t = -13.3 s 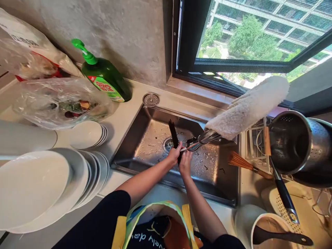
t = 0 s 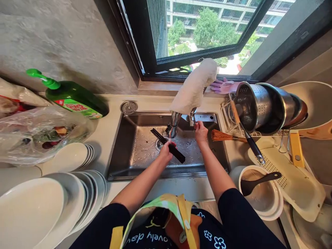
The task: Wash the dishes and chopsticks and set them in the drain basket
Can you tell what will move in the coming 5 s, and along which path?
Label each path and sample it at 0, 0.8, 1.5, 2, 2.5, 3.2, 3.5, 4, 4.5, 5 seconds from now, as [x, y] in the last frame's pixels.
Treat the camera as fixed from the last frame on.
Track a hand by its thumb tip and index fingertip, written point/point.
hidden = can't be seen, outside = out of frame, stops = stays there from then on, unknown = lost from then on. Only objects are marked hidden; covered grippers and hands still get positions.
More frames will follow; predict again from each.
bundle of black chopsticks: [168, 145] [169, 143] [169, 141] [169, 141] [169, 142] [168, 141] [171, 144] [175, 150] [258, 184] [263, 185]
right hand: [197, 123]/[194, 124] [197, 122]/[195, 124] [197, 122]/[194, 124] [197, 122]/[194, 124] [197, 122]/[195, 123] [197, 122]/[194, 123] [178, 143]/[181, 137] [185, 167]/[186, 162] [270, 213]/[272, 208] [258, 203]/[275, 198]

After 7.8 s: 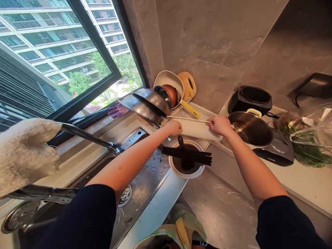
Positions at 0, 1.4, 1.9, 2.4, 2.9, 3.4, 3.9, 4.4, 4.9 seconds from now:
cream perforated drain basket: [193, 129] outside [89, 244] [74, 243] [69, 240] [76, 236] [72, 240] [69, 236] [78, 236]
left hand: [181, 130]/[180, 132] outside outside outside outside outside outside outside outside
right hand: [207, 123]/[206, 124] [110, 224]/[109, 228] [103, 207]/[106, 201] [87, 206]/[89, 202] [79, 207]/[81, 201] [79, 197]/[79, 198] [76, 196]/[78, 198] [72, 193]/[77, 195] [81, 189]/[83, 192]

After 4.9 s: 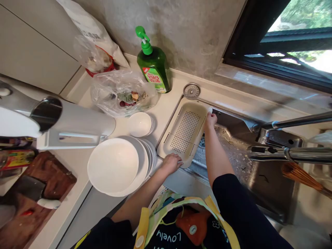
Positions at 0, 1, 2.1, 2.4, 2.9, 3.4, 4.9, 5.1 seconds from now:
small white bowl: [140, 124] [138, 123] [213, 169] [217, 163] [224, 150] [228, 155] [223, 153] [224, 153]
left hand: [182, 163]/[181, 162] [173, 165]/[174, 162] [209, 171]/[204, 157] [213, 166]/[215, 152] [218, 153]/[218, 143] [222, 150]/[226, 142] [218, 150]/[220, 143] [217, 149]/[219, 145]
right hand: [209, 112]/[208, 116] [145, 135]/[146, 135] [216, 184]/[211, 181] [238, 171]/[234, 170] [247, 154]/[242, 153] [238, 152]/[231, 148] [231, 152]/[227, 148] [232, 151]/[228, 147]

